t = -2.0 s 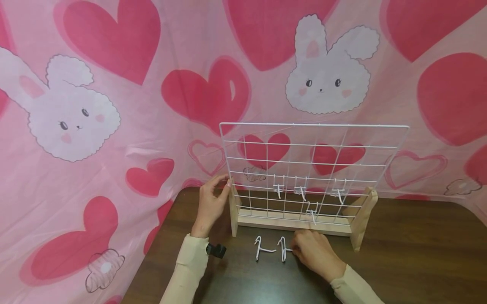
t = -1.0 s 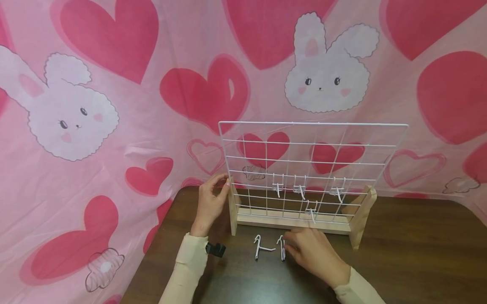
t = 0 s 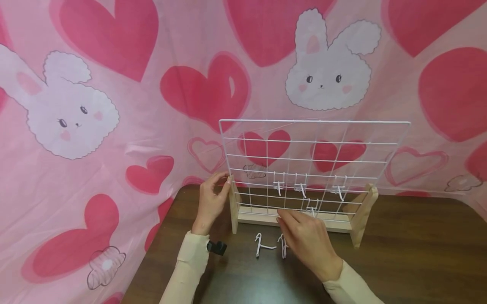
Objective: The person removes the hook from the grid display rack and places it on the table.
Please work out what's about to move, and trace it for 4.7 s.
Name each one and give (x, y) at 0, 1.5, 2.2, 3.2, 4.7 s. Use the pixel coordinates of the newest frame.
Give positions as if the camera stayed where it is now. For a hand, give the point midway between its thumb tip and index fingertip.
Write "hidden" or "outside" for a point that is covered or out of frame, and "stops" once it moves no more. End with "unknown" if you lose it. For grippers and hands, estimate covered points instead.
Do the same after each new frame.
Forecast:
white wire hook: (279, 184) (279, 184) (279, 182) (278, 181) (272, 203)
right hand: (278, 218) (280, 197) (278, 192) (277, 194) (276, 213)

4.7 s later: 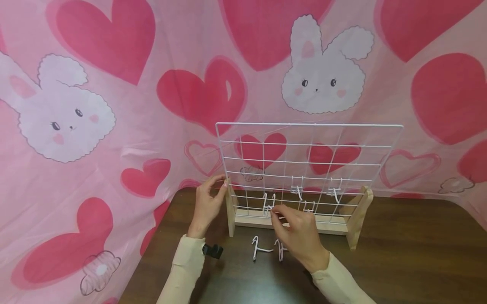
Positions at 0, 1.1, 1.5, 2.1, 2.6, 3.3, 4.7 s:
white wire hook: (269, 205) (283, 224) (290, 228) (297, 235) (297, 240) (301, 246) (309, 248)
right hand: (273, 215) (288, 231) (295, 233) (304, 241) (304, 246) (308, 250) (321, 255)

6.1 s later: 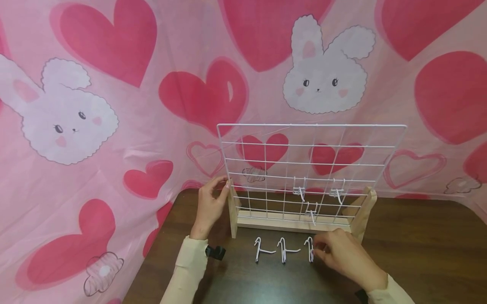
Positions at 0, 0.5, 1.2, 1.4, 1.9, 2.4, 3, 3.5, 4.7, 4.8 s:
right hand: (314, 254) (309, 248) (310, 227) (311, 217) (308, 207) (303, 203) (301, 199) (300, 200) stops

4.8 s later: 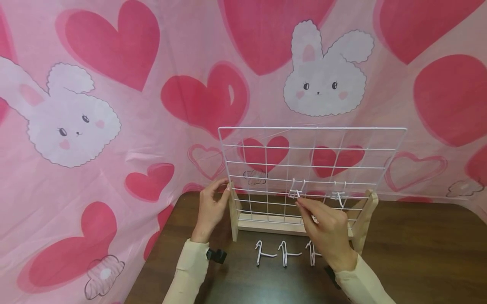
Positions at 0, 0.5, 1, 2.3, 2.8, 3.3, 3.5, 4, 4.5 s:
white wire hook: (297, 191) (283, 207) (275, 224) (265, 264) (261, 277) (263, 280) (265, 282) (266, 284) (268, 284)
right hand: (299, 205) (286, 221) (278, 236) (275, 278) (274, 290) (275, 292) (277, 292) (280, 295) (282, 295)

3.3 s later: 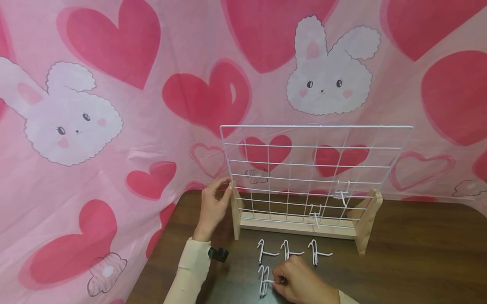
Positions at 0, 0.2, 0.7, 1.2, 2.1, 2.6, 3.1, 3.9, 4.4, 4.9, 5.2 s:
right hand: (277, 291) (278, 292) (281, 294) (283, 295) (281, 293) (283, 277) (294, 255) (318, 225) (333, 213) (343, 203) (343, 204)

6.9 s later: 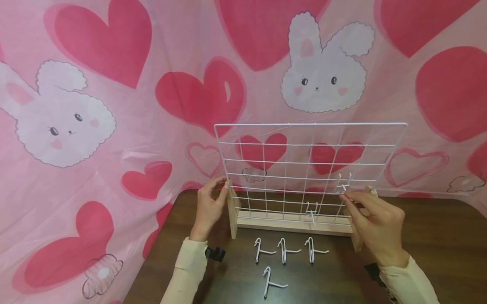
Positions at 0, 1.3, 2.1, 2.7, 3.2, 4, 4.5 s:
white wire hook: (343, 187) (315, 224) (302, 245) (299, 260) (298, 271) (302, 282) (301, 284)
right hand: (347, 198) (323, 240) (311, 261) (311, 276) (313, 286) (317, 291) (315, 293)

